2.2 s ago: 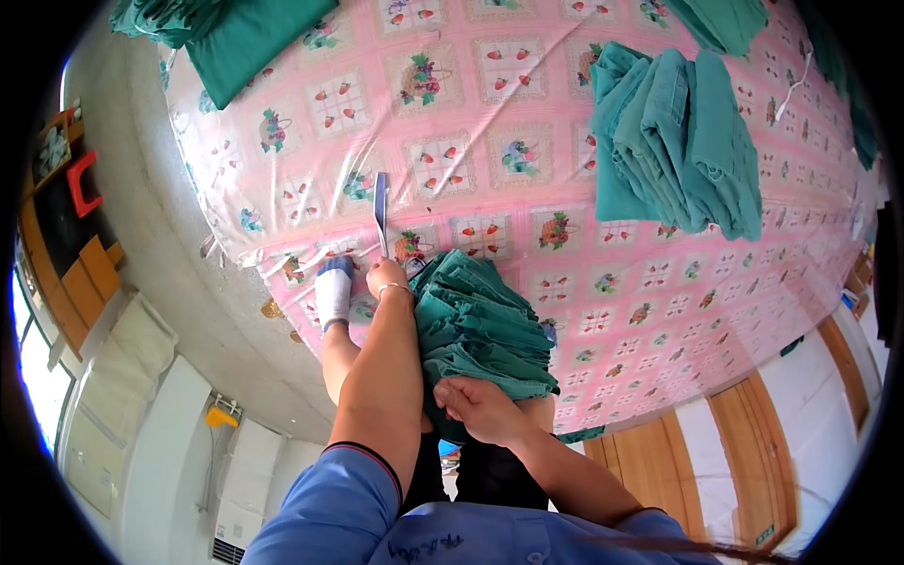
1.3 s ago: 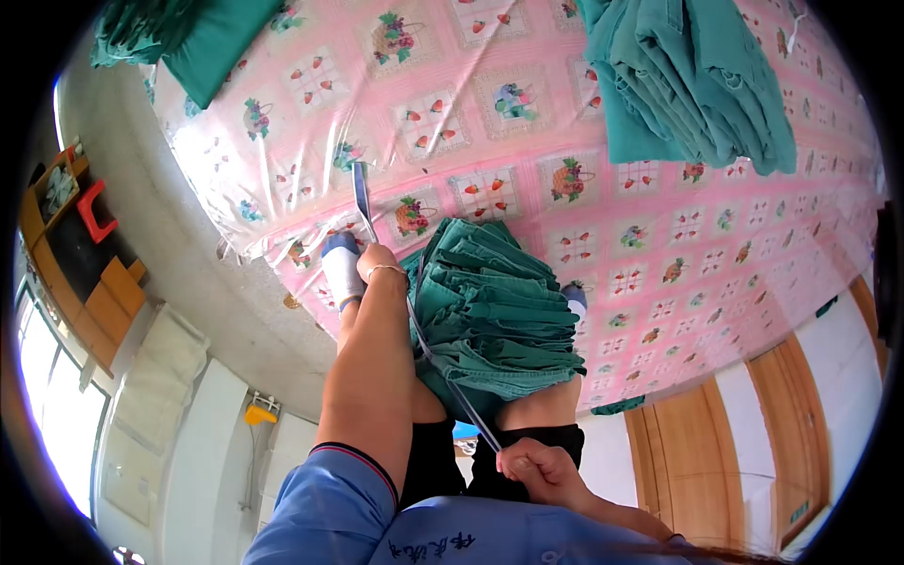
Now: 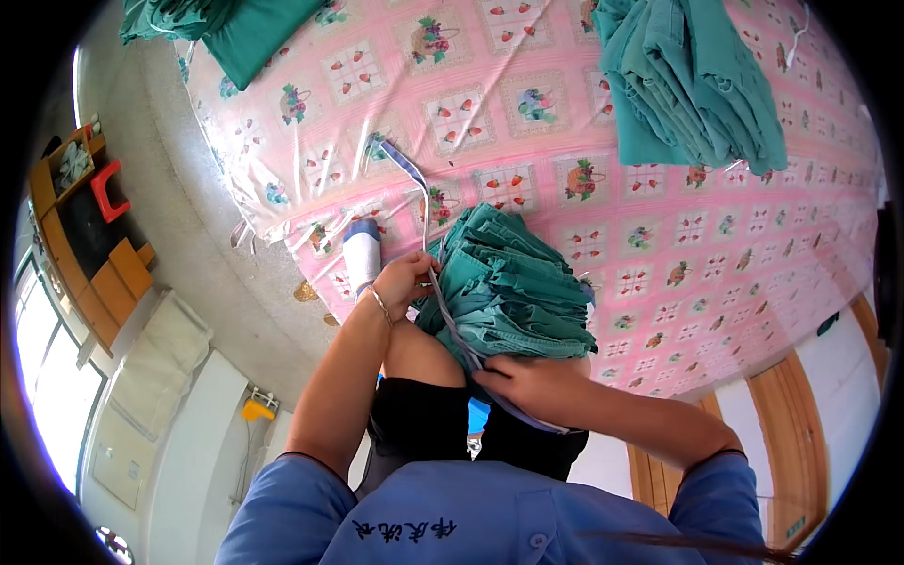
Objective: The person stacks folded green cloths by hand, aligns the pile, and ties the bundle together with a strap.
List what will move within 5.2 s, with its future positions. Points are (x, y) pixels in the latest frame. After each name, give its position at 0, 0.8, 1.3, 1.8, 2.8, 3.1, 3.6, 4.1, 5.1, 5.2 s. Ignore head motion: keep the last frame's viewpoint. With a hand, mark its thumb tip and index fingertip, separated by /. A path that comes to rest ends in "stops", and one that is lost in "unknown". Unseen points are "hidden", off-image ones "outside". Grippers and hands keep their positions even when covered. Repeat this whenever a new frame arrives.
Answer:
grey-white fabric strap: (449, 325) (438, 305) (446, 302) (436, 289) (416, 346) (441, 362) (441, 332) (443, 329) (438, 352) (435, 351)
left hand: (429, 256)/(435, 263) (415, 238)/(419, 247) (444, 226)/(446, 241) (443, 225)/(444, 236) (347, 286)/(362, 296) (423, 429)/(431, 415) (444, 343)/(450, 318) (446, 334)/(444, 325) (446, 350)/(451, 344) (448, 339)/(454, 339)
right hand: (510, 392)/(485, 374) (479, 398)/(478, 389) (466, 389)/(474, 382) (469, 363)/(478, 362) (444, 360)/(458, 360) (444, 347)/(459, 347) (442, 350)/(455, 353) (445, 343)/(463, 342) (444, 367)/(451, 369) (431, 374)/(441, 374)

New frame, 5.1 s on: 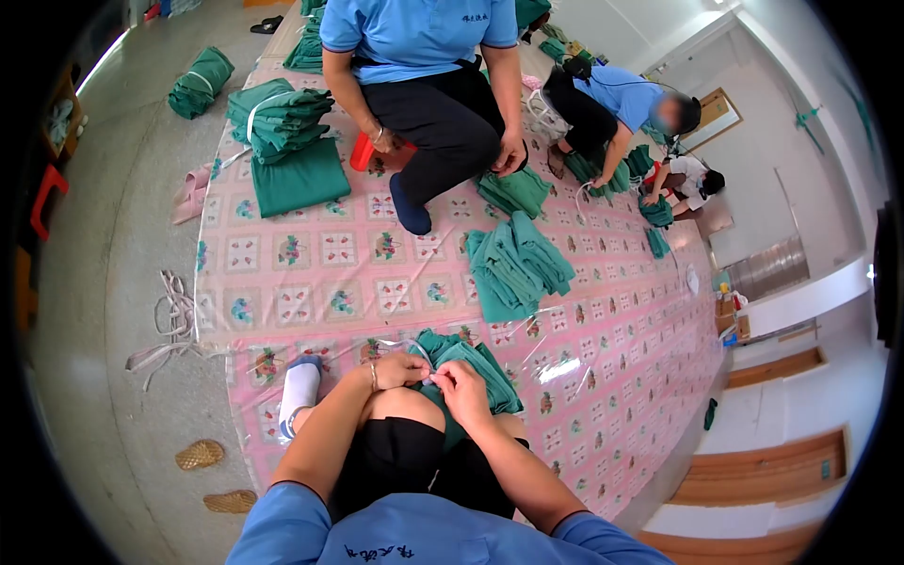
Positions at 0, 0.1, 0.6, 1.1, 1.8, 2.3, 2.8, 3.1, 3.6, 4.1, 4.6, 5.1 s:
stack of folded dark green cloths: (475, 373) (475, 373) (475, 373) (475, 373) (475, 373) (475, 373) (430, 415) (433, 389) (447, 375) (441, 402) (447, 401) (479, 410)
grey-white fabric strap: (428, 370) (426, 369) (424, 372) (426, 376) (427, 373) (423, 371) (434, 377) (427, 380) (469, 318) (471, 368) (456, 383) (452, 388)
left hand: (429, 377)/(427, 383) (428, 373)/(427, 382) (415, 364)/(413, 366) (404, 349)/(403, 351) (416, 316)/(417, 330) (391, 310)/(397, 319) (414, 305)/(412, 285) (360, 414)/(345, 414) (409, 376)/(368, 376) (429, 382)/(390, 348) (435, 400)/(430, 363) (475, 395)/(470, 354)
right hand: (436, 374)/(442, 373) (429, 378)/(437, 374) (427, 383)/(434, 387) (439, 401)/(444, 405) (444, 385)/(441, 393) (457, 383)/(450, 392) (461, 398)/(470, 391) (428, 455)/(446, 417) (499, 370)/(519, 337) (500, 427)/(514, 413) (466, 413)/(484, 392) (484, 412)/(506, 388)

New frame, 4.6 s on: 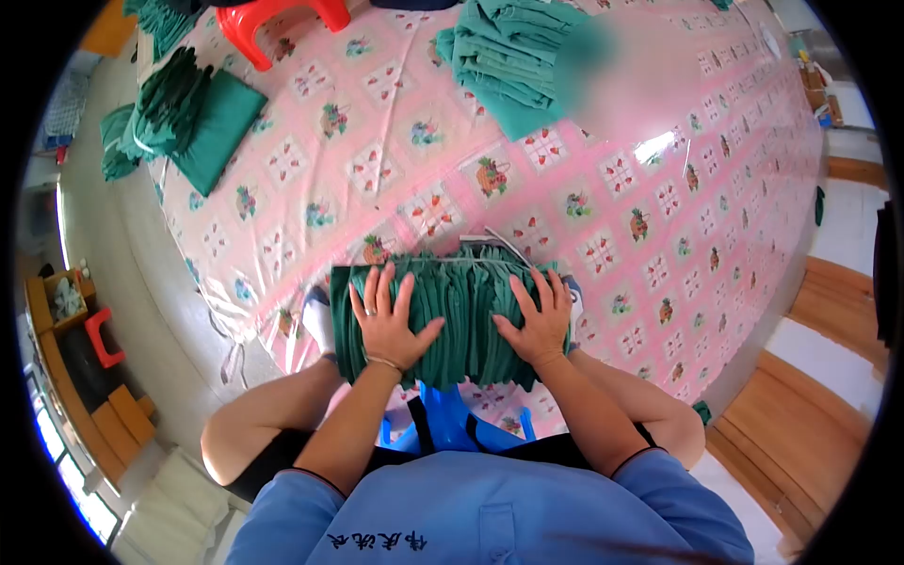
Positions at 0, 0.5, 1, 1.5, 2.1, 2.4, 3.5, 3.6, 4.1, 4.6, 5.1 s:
stack of folded dark green cloths: (449, 319) (474, 347) (464, 333) (477, 334) (490, 358) (492, 356) (471, 356) (469, 356) (456, 352) stops
left hand: (441, 315)/(408, 271) (469, 321)/(424, 267) (452, 327)/(442, 289) (440, 375)/(438, 323) (520, 391)/(541, 363) (508, 393)/(524, 364) (504, 392)/(516, 365) (496, 390)/(510, 364) (496, 392)/(513, 372) (496, 392)/(510, 373) (493, 397)/(499, 368)
right hand: (496, 315)/(513, 278) (502, 331)/(528, 287) (504, 342)/(506, 307) (550, 348)/(558, 332) (527, 359)/(528, 355) (542, 353)/(546, 345) (546, 355)/(553, 345) (542, 358)/(548, 349) (536, 356)/(542, 348) (538, 366)/(548, 348) (519, 365)/(535, 345)

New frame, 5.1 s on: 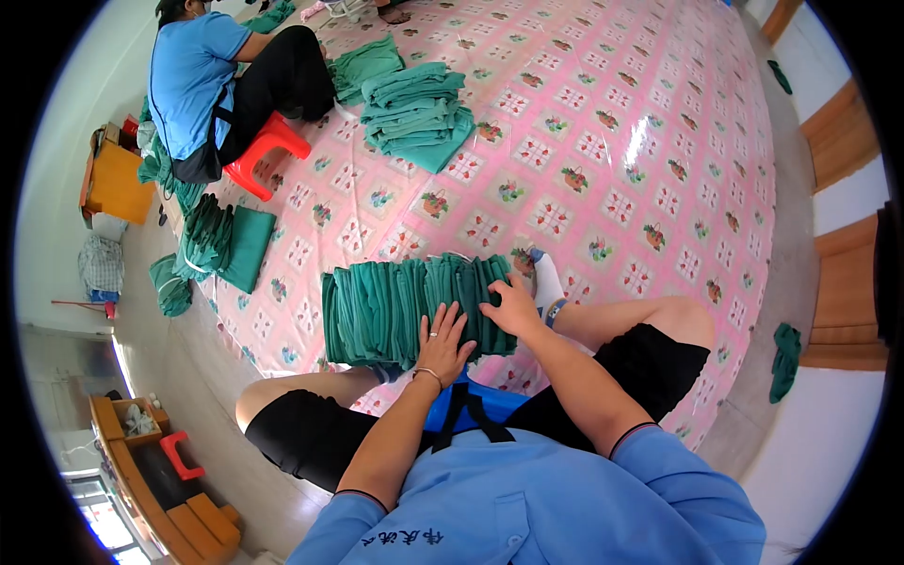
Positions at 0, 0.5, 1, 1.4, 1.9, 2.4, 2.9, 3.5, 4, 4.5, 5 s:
left hand: (471, 345)/(463, 315) (486, 364)/(477, 332) (489, 369)/(476, 329) (477, 361)/(466, 325) (461, 350)/(455, 329) (445, 341)/(450, 328) (442, 342)/(445, 323) (442, 343)/(445, 320) (441, 345)/(441, 324) (440, 345)/(445, 325) (439, 347)/(439, 319)
right hand: (480, 307)/(492, 290) (487, 302)/(491, 289) (475, 301)/(490, 286) (485, 304)/(486, 277) (482, 308)/(480, 298) (474, 307)/(475, 296) (465, 314)/(471, 300) (460, 315)/(470, 298) (469, 314)/(464, 293) (453, 309)/(465, 297) (463, 308)/(469, 294)

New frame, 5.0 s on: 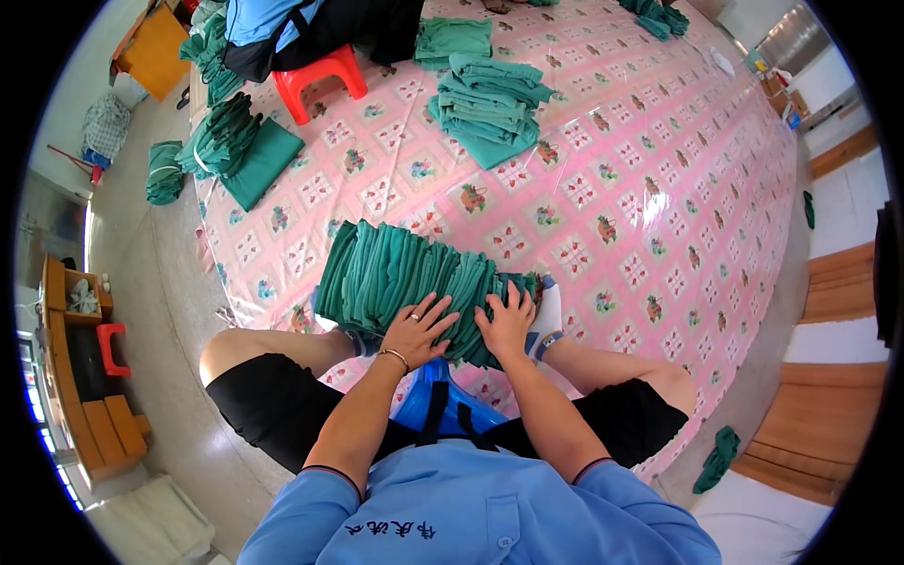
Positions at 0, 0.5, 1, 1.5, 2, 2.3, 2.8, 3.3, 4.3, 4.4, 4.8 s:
left hand: (444, 342)/(456, 315) (444, 341)/(455, 313) (445, 341)/(454, 311) (451, 312)/(447, 297) (448, 311)/(445, 299) (448, 319)/(450, 300) (449, 324)/(449, 301) (442, 319)/(447, 301) (436, 303)/(443, 284) (435, 303)/(443, 283) (436, 297)/(448, 272)
right hand: (479, 312)/(489, 300) (479, 312)/(489, 300) (476, 315)/(489, 295) (469, 313)/(480, 304) (468, 316)/(481, 305) (469, 316)/(477, 297) (463, 311)/(476, 302) (471, 312)/(466, 287) (471, 298)/(472, 289) (471, 296)/(470, 287) (468, 296)/(461, 282)

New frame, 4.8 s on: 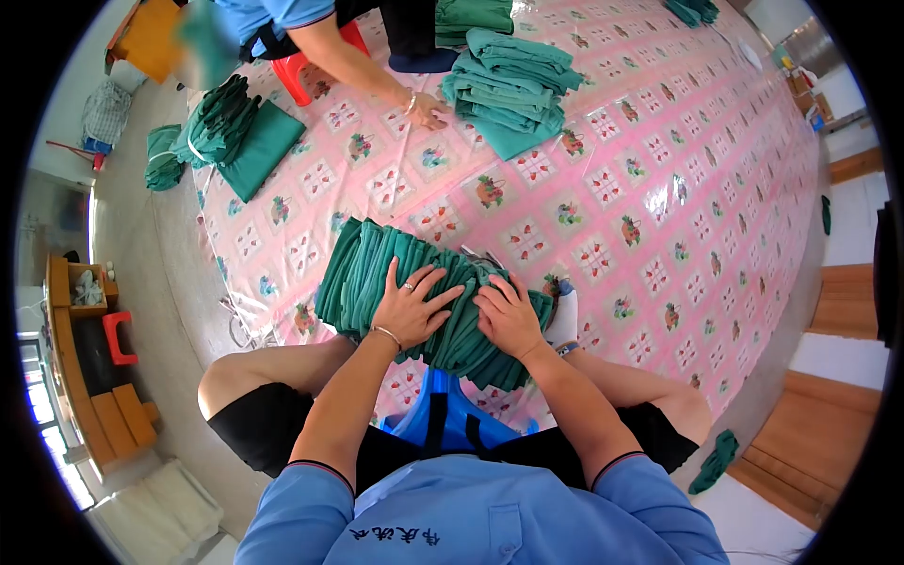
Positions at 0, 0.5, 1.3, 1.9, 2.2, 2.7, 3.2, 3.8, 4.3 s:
stack of folded dark green cloths: (435, 302) (426, 301) stops
left hand: (447, 314)/(461, 288) (453, 319)/(452, 286) (446, 317)/(445, 290) (438, 313)/(444, 301) (435, 309)/(440, 294) (436, 309)/(446, 294) (431, 303)/(431, 288) stops
right hand: (483, 313)/(476, 298) (481, 316)/(471, 303) (469, 302)/(465, 290) (473, 299)/(467, 290) (469, 301)/(469, 293) (466, 288)/(461, 273) (471, 288)/(471, 283) (463, 280)/(461, 271) (462, 287)/(454, 273)

